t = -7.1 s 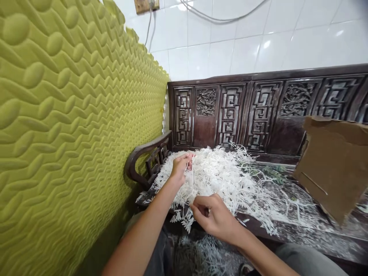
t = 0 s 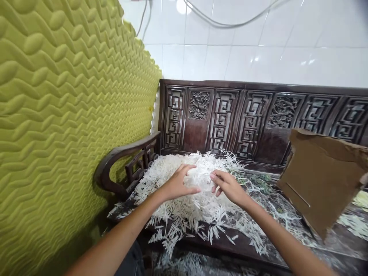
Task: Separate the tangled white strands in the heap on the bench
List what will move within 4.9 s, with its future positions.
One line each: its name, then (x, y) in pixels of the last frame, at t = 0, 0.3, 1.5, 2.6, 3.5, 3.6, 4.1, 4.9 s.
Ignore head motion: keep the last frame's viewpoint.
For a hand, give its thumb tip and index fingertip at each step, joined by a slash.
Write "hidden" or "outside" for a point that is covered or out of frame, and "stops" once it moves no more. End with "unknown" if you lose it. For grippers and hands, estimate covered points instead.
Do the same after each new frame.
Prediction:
white branched plastic sprig: hidden hidden hidden (212, 193) (208, 198) (212, 186) (220, 169) (198, 190)
left hand: (199, 190)/(197, 168) (203, 182)/(203, 180) (193, 178)/(191, 175) (164, 165)/(164, 163) (160, 167)/(161, 163) (171, 172)/(171, 163) (190, 183)/(187, 176) (192, 177)/(185, 190)
right hand: (211, 175)/(211, 182) (216, 169)/(220, 178) (195, 189)/(199, 197) (203, 191)/(201, 199) (199, 203)/(195, 196) (202, 190)/(200, 186) (213, 166)/(215, 180) (190, 191)/(187, 193)

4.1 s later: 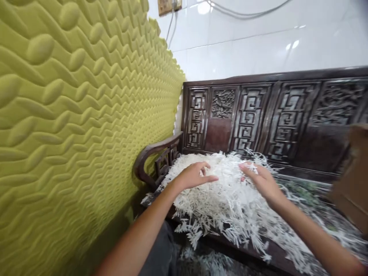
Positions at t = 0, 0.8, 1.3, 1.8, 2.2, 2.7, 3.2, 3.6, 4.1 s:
white branched plastic sprig: (251, 168) (227, 185) (229, 182) (239, 211) (242, 190) (238, 208) (238, 190) (237, 195) hidden
left hand: (217, 179)/(213, 172) (221, 173)/(213, 184) (215, 161)/(206, 172) unknown
right hand: (242, 164)/(244, 179) (219, 185)/(215, 187) (224, 181)/(236, 196) (232, 205)/(227, 218) (241, 187)/(240, 202) (234, 209)/(225, 202) (239, 191)/(235, 199) (236, 193)/(230, 195) unknown

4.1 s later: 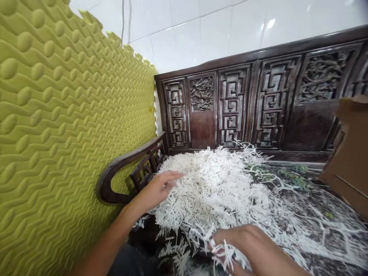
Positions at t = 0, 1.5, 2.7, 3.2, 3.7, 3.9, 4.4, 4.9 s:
small white plastic piece: hidden hidden (145, 169) (184, 194) (196, 210) (198, 203) (205, 187) (211, 175)
left hand: (175, 180)/(183, 175) (226, 267)/(214, 247) (145, 165)/(143, 167) (187, 188)/(178, 202) (203, 200)/(185, 215) (184, 178)/(175, 190) (178, 169)/(172, 188) (207, 167)/(201, 186)

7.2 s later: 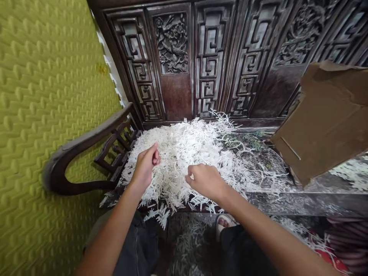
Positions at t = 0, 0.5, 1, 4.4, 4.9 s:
left hand: (160, 144)/(157, 159) (163, 197)/(161, 195) (162, 208)/(159, 204) unknown
right hand: (189, 174)/(192, 178) (193, 222)/(196, 219) (190, 204)/(193, 203) unknown

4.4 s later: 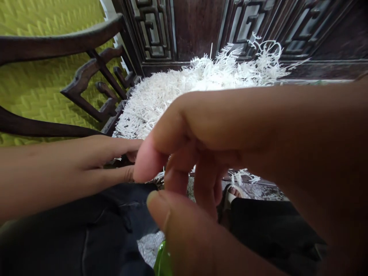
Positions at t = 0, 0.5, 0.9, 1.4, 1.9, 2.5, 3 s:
small clump of white strands: hidden hidden (190, 160) (191, 162) (201, 144) (205, 150) (197, 186)

